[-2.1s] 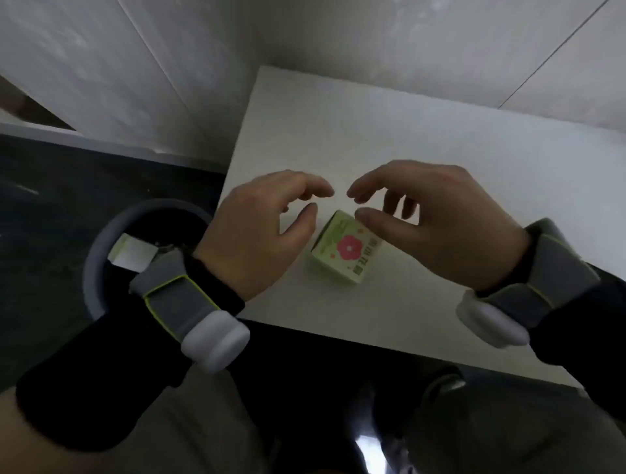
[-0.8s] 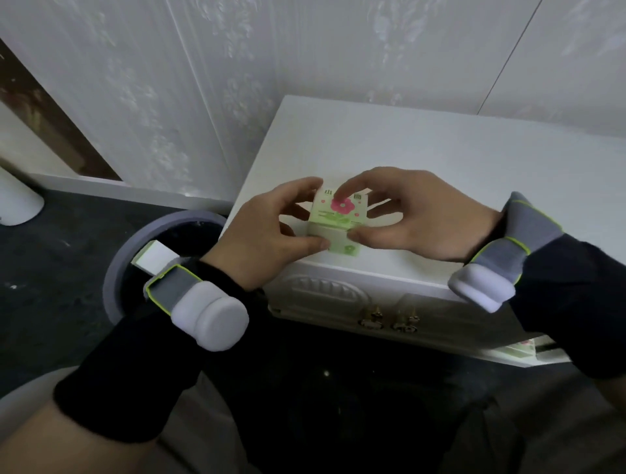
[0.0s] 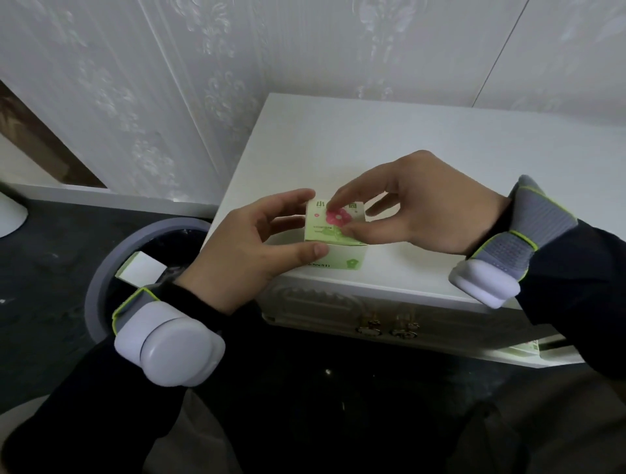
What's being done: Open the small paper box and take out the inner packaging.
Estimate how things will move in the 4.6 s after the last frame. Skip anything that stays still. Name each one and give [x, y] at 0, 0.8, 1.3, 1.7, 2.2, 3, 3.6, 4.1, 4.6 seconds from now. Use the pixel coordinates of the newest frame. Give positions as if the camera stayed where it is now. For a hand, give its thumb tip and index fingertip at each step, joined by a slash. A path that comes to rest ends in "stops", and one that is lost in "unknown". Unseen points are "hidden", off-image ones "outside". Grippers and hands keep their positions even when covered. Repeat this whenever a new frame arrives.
small green paper box with pink flower print: [335, 234] [338, 235] [336, 235] [335, 239] [339, 234] [332, 221] [325, 216] [323, 213] [323, 210]
clear plastic wrapping: hidden hidden hidden hidden [341, 236] [331, 207] [324, 207] [322, 206] [320, 194]
left hand: [329, 257]/[314, 197] [332, 269]/[318, 197] [332, 267]/[320, 201] [333, 270]/[321, 203] [327, 265]/[323, 201] [323, 238]/[313, 188] [291, 196]/[306, 185] [270, 211]/[303, 183] [265, 204]/[301, 177]
right hand: [338, 227]/[321, 209] [343, 253]/[332, 216] [344, 245]/[327, 217] [343, 236]/[327, 216] [353, 172]/[359, 193] [336, 215]/[333, 194] [345, 191]/[333, 183] [367, 207]/[335, 180] [344, 167]/[338, 169]

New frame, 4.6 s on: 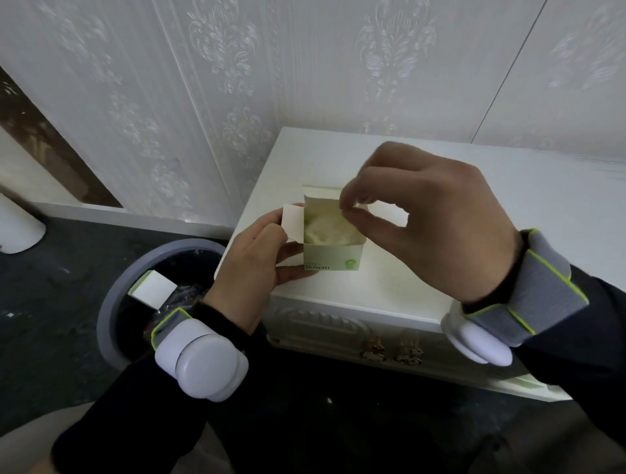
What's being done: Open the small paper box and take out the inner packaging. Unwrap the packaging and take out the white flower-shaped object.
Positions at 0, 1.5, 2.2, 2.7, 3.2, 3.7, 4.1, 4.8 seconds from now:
small green paper box with pink flower print: [332, 237] [343, 244] [325, 205] stops
clear plastic wrapping: [331, 226] [343, 220] [353, 281] [359, 284] [355, 272] [354, 275] [358, 299] [354, 300]
white flower-shaped object: [331, 233] [343, 227] [351, 280] [360, 284] stops
left hand: [279, 231]/[312, 208] [334, 265]/[318, 207] [324, 225]/[293, 187] [353, 244]/[343, 242] [323, 258]/[332, 241] [291, 247]/[311, 232] [359, 278]/[354, 245] [326, 287]/[308, 276]
right hand: [352, 202]/[347, 204] [365, 203]/[348, 204] [368, 268]/[351, 275] [371, 249]/[373, 242] [373, 250]/[371, 254] [394, 247]/[380, 250] [375, 259]/[348, 260] [395, 266]/[382, 237]

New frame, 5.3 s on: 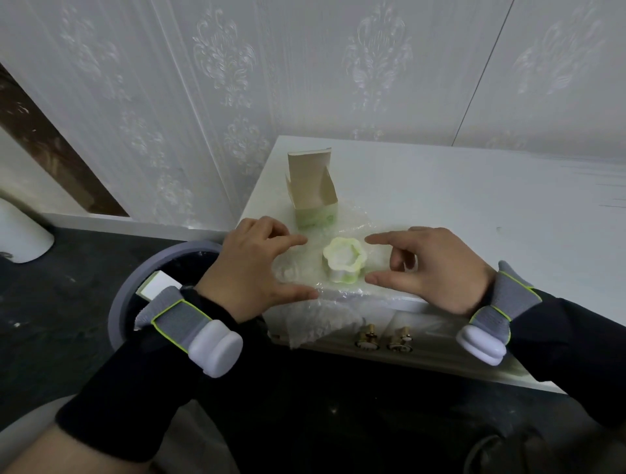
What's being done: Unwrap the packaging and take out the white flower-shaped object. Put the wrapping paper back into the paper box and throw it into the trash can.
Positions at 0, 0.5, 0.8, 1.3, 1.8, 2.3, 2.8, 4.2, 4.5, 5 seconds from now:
small green paper box with pink flower print: [313, 199] [313, 199] [313, 199] [313, 199] [313, 199] [313, 199] [311, 197] [308, 209] [312, 218] [312, 217]
clear plastic wrapping: [331, 274] [335, 285] [346, 256] [370, 254] [323, 218] [295, 185] [306, 183] hidden hidden hidden
white flower-shaped object: [344, 259] [346, 256] [415, 235] [433, 237] [448, 239] stops
left hand: [318, 291]/[308, 241] [338, 282]/[327, 248] [326, 259]/[327, 255] [343, 244]/[352, 237] [323, 206]/[323, 195] [311, 216]/[294, 181] [310, 212]/[304, 184] [302, 210]/[290, 181] [310, 231]/[307, 203] [309, 226]/[310, 210]
right hand: [365, 276]/[361, 241] [337, 275]/[343, 236] [406, 253]/[413, 222] [393, 252]/[375, 224] [330, 217]/[323, 206] [315, 187]/[307, 184] [343, 167]/[323, 165] [317, 203]/[321, 179] [325, 208]/[323, 204] [326, 219]/[324, 219]

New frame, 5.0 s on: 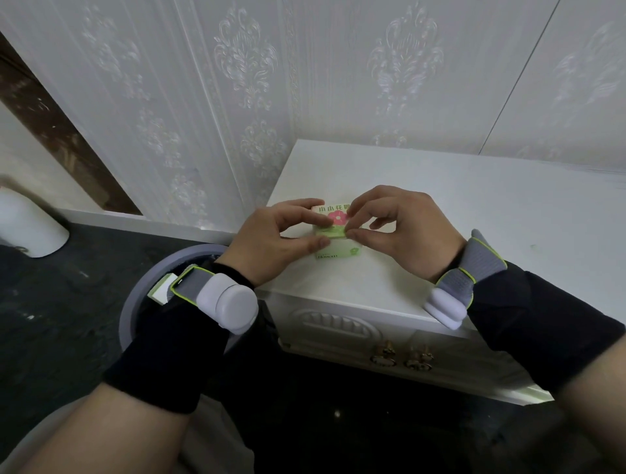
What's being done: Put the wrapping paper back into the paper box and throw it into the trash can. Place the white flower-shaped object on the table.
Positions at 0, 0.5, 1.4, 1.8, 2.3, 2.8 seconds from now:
small green paper box with pink flower print: [336, 231] [246, 213] [166, 300] hidden hidden hidden
white flower-shaped object: [478, 256] [478, 256] hidden hidden [462, 258] [352, 241]
left hand: [332, 239]/[332, 221] [242, 220]/[236, 192] [141, 290]/[142, 276] [249, 206]/[254, 192] [337, 244]/[350, 237] [265, 233]/[269, 224]
right hand: [349, 232]/[347, 231] [279, 205]/[279, 176] [163, 267]/[162, 261] [340, 172]/[354, 151] [463, 268]/[487, 218] [342, 258]/[355, 206]

